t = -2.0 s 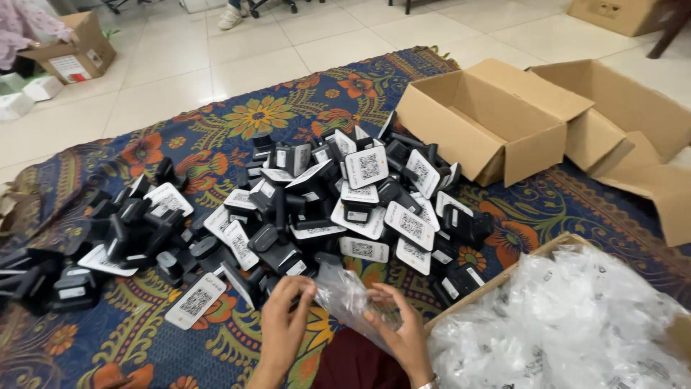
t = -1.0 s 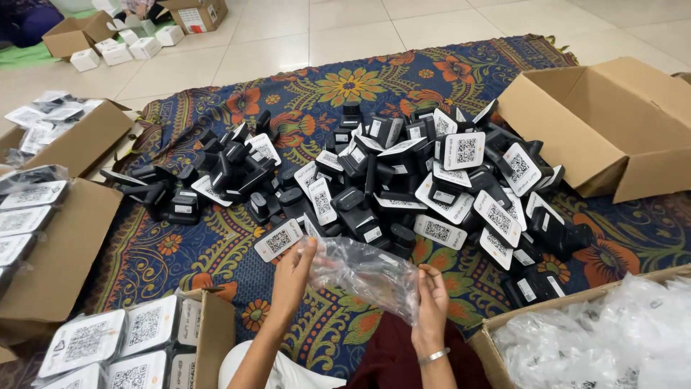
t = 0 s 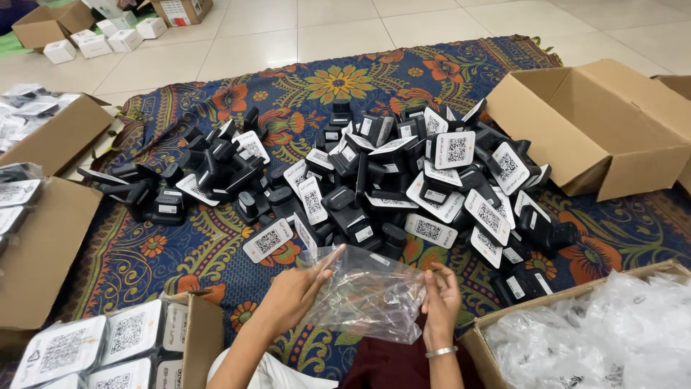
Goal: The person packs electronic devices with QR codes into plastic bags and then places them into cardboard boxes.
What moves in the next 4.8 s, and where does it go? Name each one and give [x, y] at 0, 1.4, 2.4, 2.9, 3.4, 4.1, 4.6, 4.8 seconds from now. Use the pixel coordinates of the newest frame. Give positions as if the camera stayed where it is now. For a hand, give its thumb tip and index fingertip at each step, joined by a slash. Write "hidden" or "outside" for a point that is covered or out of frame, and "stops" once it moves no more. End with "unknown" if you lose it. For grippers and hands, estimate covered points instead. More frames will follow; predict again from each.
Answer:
clear plastic bag: [365, 295] [326, 253] [340, 302] [242, 286] [240, 286] [257, 311] [261, 266] [284, 269]
black device with white QR code face: [268, 240] [268, 240] [268, 240] [268, 240] [265, 231] [340, 303] [326, 290] [338, 268]
left hand: [329, 274]/[337, 242] [293, 259]/[276, 258] [305, 323]/[322, 306] [183, 278]/[185, 279] [215, 282]/[214, 276] [217, 283]/[214, 289] [224, 237]/[219, 237] [264, 263]/[267, 246]
right hand: [429, 272]/[431, 265] [391, 277]/[382, 267] [353, 303]/[346, 293] [297, 244]/[293, 255] [254, 253]/[269, 245] [324, 338]/[360, 294] [339, 287]/[329, 298] [339, 283]/[338, 281]

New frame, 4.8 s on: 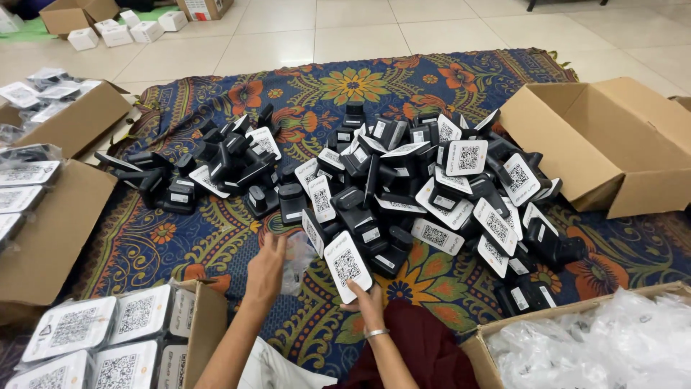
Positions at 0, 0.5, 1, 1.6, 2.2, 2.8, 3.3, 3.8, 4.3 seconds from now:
clear plastic bag: [296, 263] [322, 268] [307, 262] [290, 265] [302, 259] [324, 313] [319, 331] [317, 325] [316, 315]
black device with white QR code face: [348, 266] [364, 267] [331, 287] [327, 286] [316, 267] [317, 320] [318, 343] [315, 341] [317, 334]
left hand: [276, 254]/[280, 238] [307, 258]/[310, 251] [308, 243]/[309, 234] [318, 274]/[322, 255] [350, 299]/[357, 278] [364, 327]/[376, 314] [312, 297]/[327, 289] [307, 284]/[308, 285] [288, 277]/[289, 270]
right hand: [348, 280]/[347, 278] [382, 285]/[362, 277] [357, 284]/[339, 284] [346, 278]/[338, 275] [339, 290]/[334, 282] [332, 324]/[330, 305] [333, 306]/[328, 299] [322, 313]/[329, 302] [340, 289]/[336, 278]

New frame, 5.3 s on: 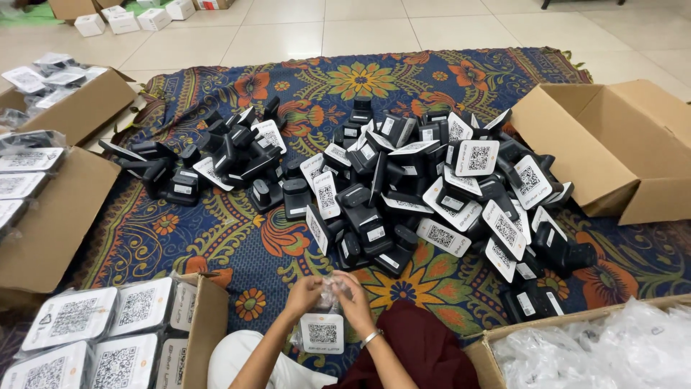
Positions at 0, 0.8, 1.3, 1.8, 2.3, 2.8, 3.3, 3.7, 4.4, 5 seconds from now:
clear plastic bag: [322, 321] [335, 330] [322, 297] [207, 367] outside outside outside outside hidden hidden
black device with white QR code face: [322, 333] [338, 332] [325, 299] [210, 368] outside outside outside outside hidden hidden
left hand: [325, 288]/[329, 287] [347, 307]/[332, 300] [296, 289]/[295, 289] outside outside outside outside outside [489, 367]/[489, 344] [516, 371]/[525, 365]
right hand: [333, 285]/[331, 279] [356, 279]/[344, 287] [332, 310]/[351, 290] [222, 365]/[223, 327] outside outside/[65, 363] outside/[77, 370] outside/[87, 363] [494, 351]/[505, 319] [564, 373]/[571, 358]

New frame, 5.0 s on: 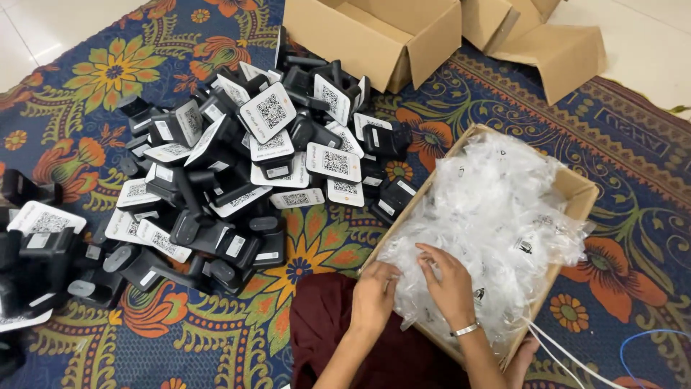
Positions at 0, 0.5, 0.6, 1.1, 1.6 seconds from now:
clear plastic bag: [408, 270] [331, 274] [303, 262] [199, 343] [218, 357]
left hand: [393, 281]/[395, 272] [281, 277]/[277, 275] [248, 293]/[244, 290] [165, 388]/[168, 377] outside
right hand: [418, 262]/[418, 245] [387, 261]/[389, 233] [389, 258]/[384, 235] [244, 314]/[251, 273] [268, 327]/[272, 297]

